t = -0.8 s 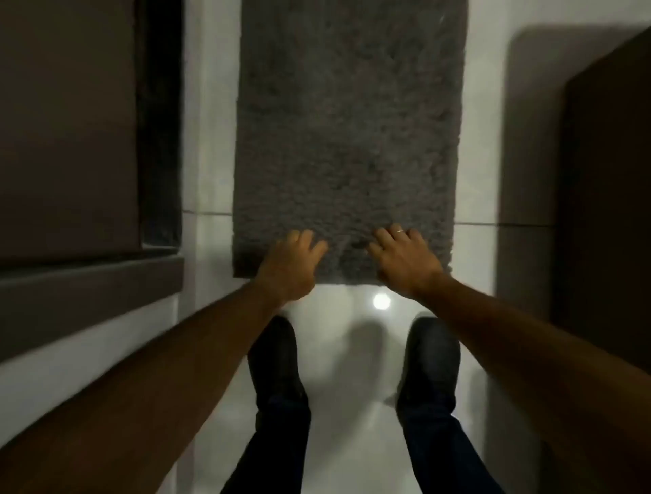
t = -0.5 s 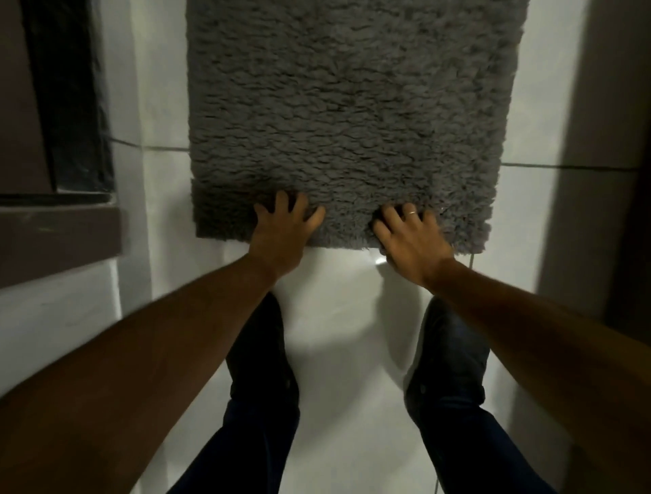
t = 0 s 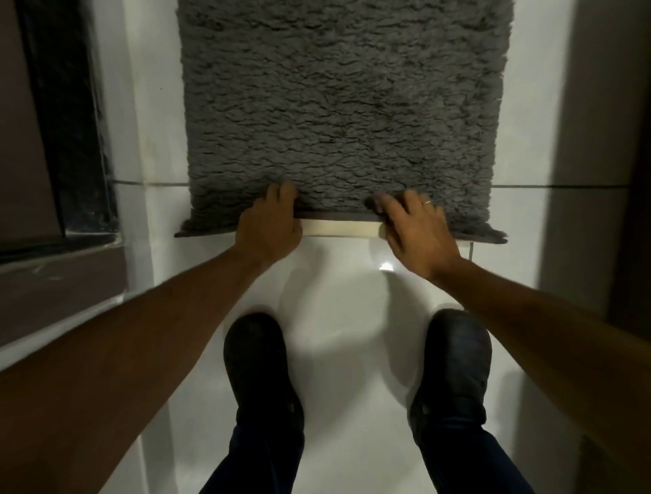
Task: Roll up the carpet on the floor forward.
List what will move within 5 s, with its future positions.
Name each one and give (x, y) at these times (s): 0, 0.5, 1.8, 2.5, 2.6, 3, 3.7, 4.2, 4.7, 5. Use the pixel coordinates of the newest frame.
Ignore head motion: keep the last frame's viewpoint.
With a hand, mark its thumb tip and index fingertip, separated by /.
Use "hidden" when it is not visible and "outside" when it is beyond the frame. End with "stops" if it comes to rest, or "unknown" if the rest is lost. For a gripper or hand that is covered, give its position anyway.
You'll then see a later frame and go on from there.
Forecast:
gray shaggy carpet with cream backing: (344, 120) (343, 117) (338, 109) (337, 110) (337, 107) (337, 104) (339, 131) (339, 123) (343, 201) (343, 184)
left hand: (291, 221)/(288, 199) (281, 230)/(283, 197) (289, 247)/(275, 225) (308, 227)/(287, 157) (293, 230)/(284, 164) (279, 190)/(275, 146) (281, 250)/(277, 203) (293, 235)/(283, 197) (295, 274)/(290, 221) (311, 260)/(297, 172)
right hand: (390, 227)/(386, 200) (394, 232)/(389, 202) (399, 240)/(395, 222) (380, 239)/(410, 175) (371, 227)/(409, 154) (385, 192)/(402, 146) (395, 234)/(409, 192) (376, 235)/(405, 177) (380, 248)/(406, 213) (369, 221)/(401, 170)

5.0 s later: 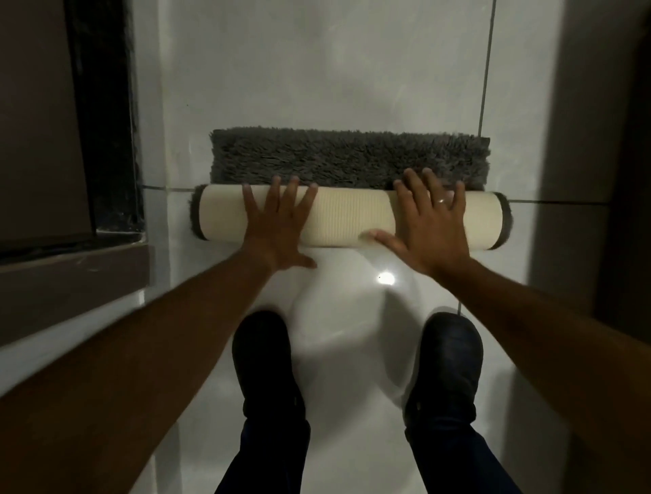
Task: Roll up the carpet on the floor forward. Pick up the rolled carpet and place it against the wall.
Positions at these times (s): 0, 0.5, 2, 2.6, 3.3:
gray shaggy carpet with cream backing: (351, 194) (349, 248) outside hidden hidden
left hand: (318, 262)/(309, 181) (310, 291)/(310, 240) unknown
right hand: (372, 227)/(403, 183) (390, 290)/(398, 242) outside unknown

